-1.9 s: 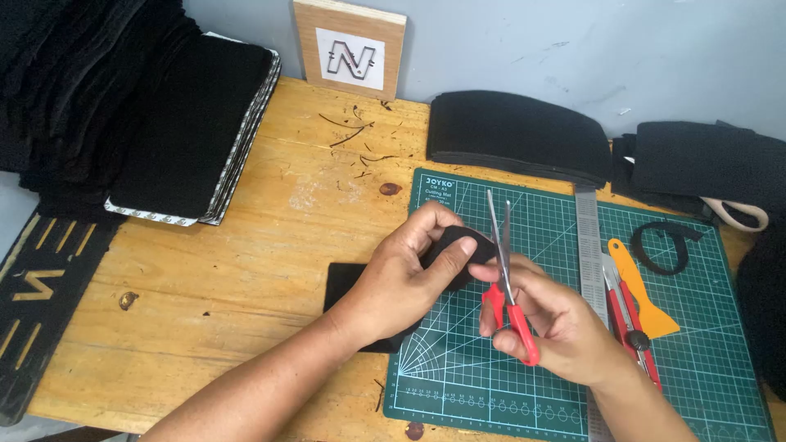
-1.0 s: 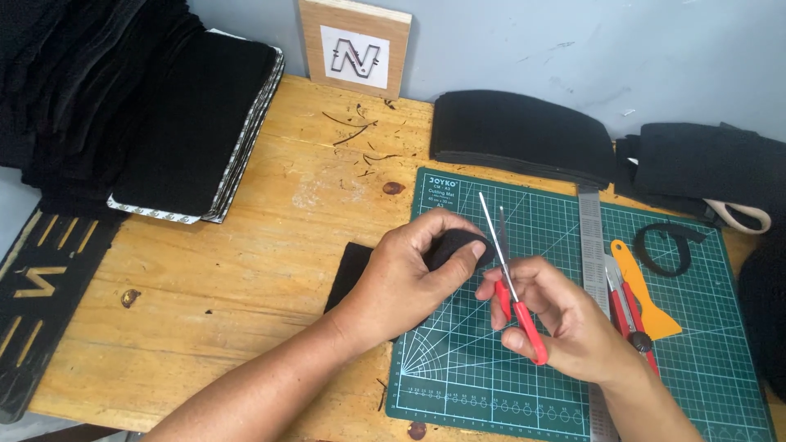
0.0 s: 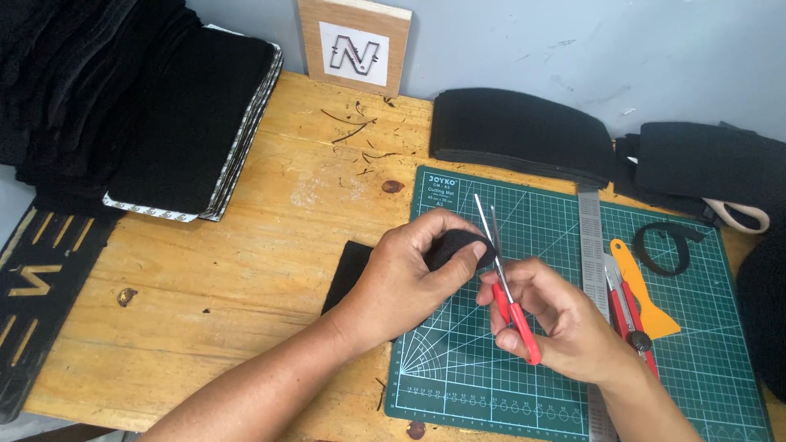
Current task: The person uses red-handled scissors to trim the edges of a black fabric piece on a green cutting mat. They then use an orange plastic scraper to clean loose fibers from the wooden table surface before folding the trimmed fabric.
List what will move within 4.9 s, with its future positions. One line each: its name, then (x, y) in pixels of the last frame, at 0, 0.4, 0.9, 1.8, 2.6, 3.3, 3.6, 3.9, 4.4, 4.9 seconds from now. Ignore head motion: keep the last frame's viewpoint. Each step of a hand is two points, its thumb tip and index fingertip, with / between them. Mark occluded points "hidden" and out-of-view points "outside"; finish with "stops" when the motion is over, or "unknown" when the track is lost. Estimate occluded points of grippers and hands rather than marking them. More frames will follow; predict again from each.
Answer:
red-handled scissors: (504, 285) (511, 282) (502, 280) (558, 256) (571, 246) (597, 214) (532, 288) (547, 255) (509, 272) (507, 280)
black fabric strip: (411, 280) (411, 280) (410, 280) (442, 281) (454, 266) (479, 191) (434, 236) (447, 305) (458, 335) (458, 341)
left hand: (477, 247)/(479, 246) (476, 245)/(479, 244) (476, 246)/(478, 245) (460, 217)/(447, 208) (473, 237)/(464, 198) (401, 169)/(392, 160) (399, 165)/(403, 161) (442, 201)/(445, 198) (479, 241)/(463, 254) (483, 251)/(466, 264)
right hand: (499, 341)/(488, 287) (510, 339)/(494, 285) (491, 334)/(488, 282) (537, 311)/(536, 260) (543, 290)/(536, 219) (564, 245)/(567, 201) (531, 347)/(497, 295) (528, 302)/(520, 239) (498, 322)/(504, 283) (506, 333)/(506, 295)

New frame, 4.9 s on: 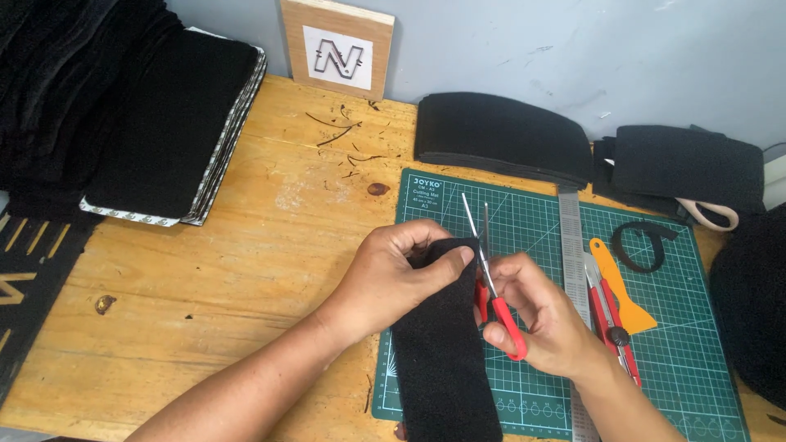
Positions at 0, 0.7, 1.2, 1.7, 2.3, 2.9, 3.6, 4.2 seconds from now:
black fabric strip: (442, 341) (443, 343) (442, 344) (442, 345) (438, 347) (424, 347) (409, 351) (395, 352)
left hand: (465, 252)/(449, 265) (467, 256)/(455, 268) (467, 256)/(455, 269) (469, 257)/(460, 269) (469, 258)/(460, 270) (470, 259)/(464, 269) (470, 263)/(465, 273) (470, 270)/(462, 285)
right hand: (489, 333)/(489, 295) (489, 334)/(487, 294) (486, 336)/(482, 292) (486, 337)/(483, 296) (487, 338)/(484, 295) (483, 340)/(483, 297) (485, 341)/(488, 296) (495, 352)/(494, 302)

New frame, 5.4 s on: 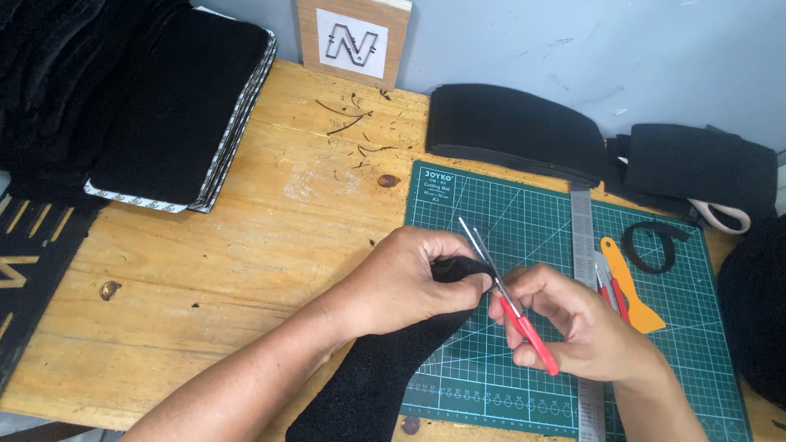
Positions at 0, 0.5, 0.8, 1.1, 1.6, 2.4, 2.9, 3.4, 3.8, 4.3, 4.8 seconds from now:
red-handled scissors: (505, 295) (508, 297) (512, 296) (508, 301) (506, 301) (507, 302) (505, 299) (520, 277) (535, 267) (528, 271) (516, 275)
black fabric strip: (387, 350) (383, 351) (379, 350) (379, 350) (377, 350) (375, 351) (376, 351) (387, 350) (444, 336) (451, 334) (453, 332)
left hand: (484, 281)/(486, 286) (484, 287)/(490, 291) (484, 282)/(490, 286) (483, 285)/(488, 289) (481, 286)/(488, 290) (485, 287)/(487, 291) (482, 285)/(491, 289) (486, 278)/(480, 286) (484, 248)/(484, 244) (483, 242)/(492, 225) (479, 239)/(487, 219)
right hand: (519, 362)/(514, 310) (522, 366)/(518, 318) (535, 365)/(517, 313) (530, 369)/(508, 314) (527, 370)/(511, 317) (525, 369)/(510, 320) (522, 369)/(509, 313) (527, 336)/(526, 288) (528, 324)/(527, 270) (521, 331)/(513, 270) (510, 334)/(488, 260)

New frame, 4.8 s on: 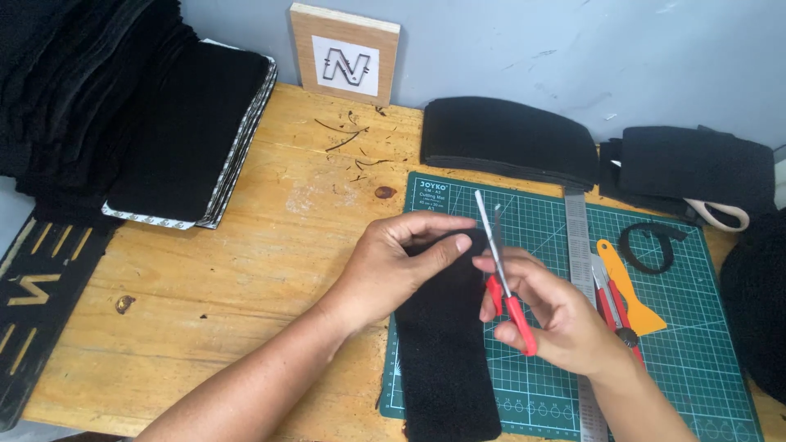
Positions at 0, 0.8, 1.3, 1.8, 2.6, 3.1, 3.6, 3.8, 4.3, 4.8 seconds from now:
red-handled scissors: (504, 277) (526, 271) (521, 276) (523, 264) (539, 270) (522, 257) (499, 281) (508, 273) (504, 280) (499, 288)
black fabric strip: (445, 334) (448, 321) (439, 328) (439, 326) (437, 337) (415, 312) (400, 311) (403, 315) (401, 325) (403, 333)
left hand: (466, 244)/(473, 224) (447, 211)/(461, 201) (468, 239)/(460, 230) (455, 231)/(452, 220) (471, 257)/(461, 245) (437, 215)/(449, 218) (444, 227)/(447, 228) (449, 231)/(447, 233) (465, 248)/(468, 254) (472, 265)/(474, 273)
right hand: (499, 334)/(477, 264) (529, 333)/(491, 253) (524, 332)/(487, 254) (517, 316)/(496, 242) (526, 329)/(520, 270) (501, 306)/(494, 243) (487, 332)/(472, 272) (496, 322)/(483, 262) (502, 333)/(495, 286) (508, 347)/(493, 297)

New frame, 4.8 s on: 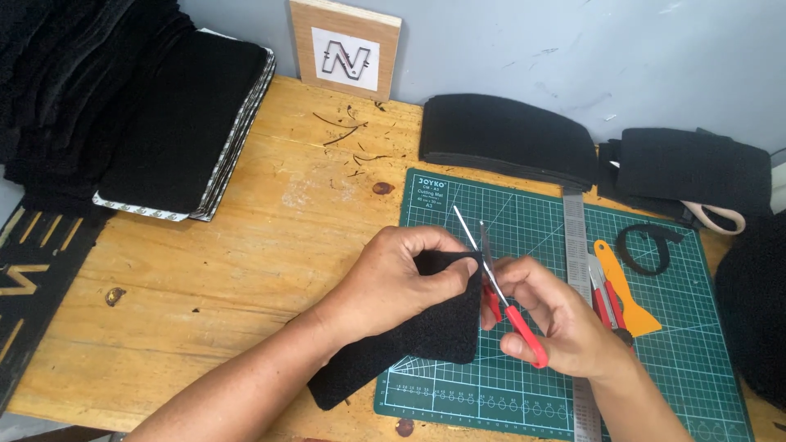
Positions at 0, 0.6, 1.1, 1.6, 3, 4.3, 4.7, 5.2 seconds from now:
red-handled scissors: (496, 287) (494, 289) (493, 290) (490, 289) (488, 294) (489, 295) (490, 296) (494, 303)
black fabric strip: (399, 331) (394, 336) (392, 337) (389, 337) stops
left hand: (470, 264)/(471, 272) (469, 268)/(467, 275) (469, 268)/(461, 283) (468, 270)/(463, 282) (468, 281)/(468, 285) stops
right hand: (505, 347)/(490, 296) (504, 349)/(490, 298) (499, 351)/(491, 300) (498, 352)/(491, 301) (497, 359)/(488, 299) (499, 361)/(487, 300) (503, 364)/(493, 301) (513, 371)/(495, 312)

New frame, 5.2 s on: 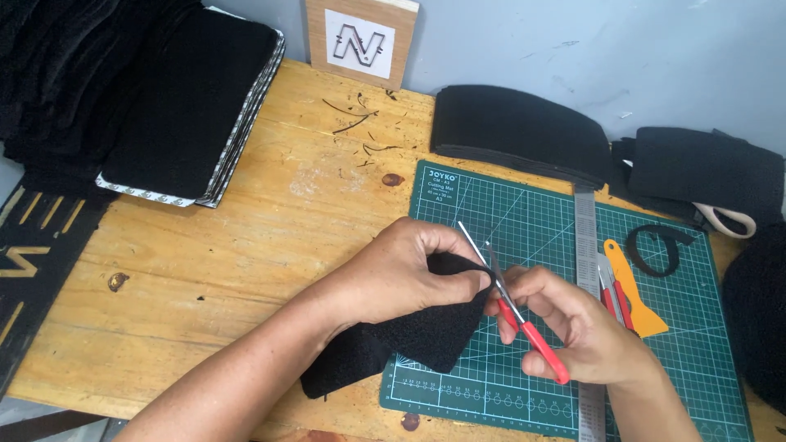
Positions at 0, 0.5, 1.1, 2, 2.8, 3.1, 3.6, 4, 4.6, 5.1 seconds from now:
red-handled scissors: (508, 301) (507, 303) (507, 306) (516, 298) (555, 258) (539, 262) (522, 266) (505, 280) stops
black fabric strip: (395, 330) (394, 332) (392, 333) (396, 330) (429, 289) (428, 290) (421, 291) (405, 293) (401, 301) (402, 302)
left hand: (485, 278)/(480, 282) (484, 283)/(482, 286) (482, 287)/(482, 288) (486, 281)/(485, 280) (471, 221)/(470, 209) (470, 223)/(481, 211) (464, 217)/(458, 224) (462, 217)/(448, 221) (482, 249)/(482, 250) (479, 253)/(483, 255)
right hand: (528, 371)/(509, 310) (522, 372)/(508, 311) (519, 375)/(508, 315) (532, 365)/(515, 305) (542, 313)/(540, 256) (524, 317)/(518, 255) (508, 317)/(497, 254) (498, 337)/(483, 270) (508, 336)/(508, 289) (515, 341)/(509, 292)

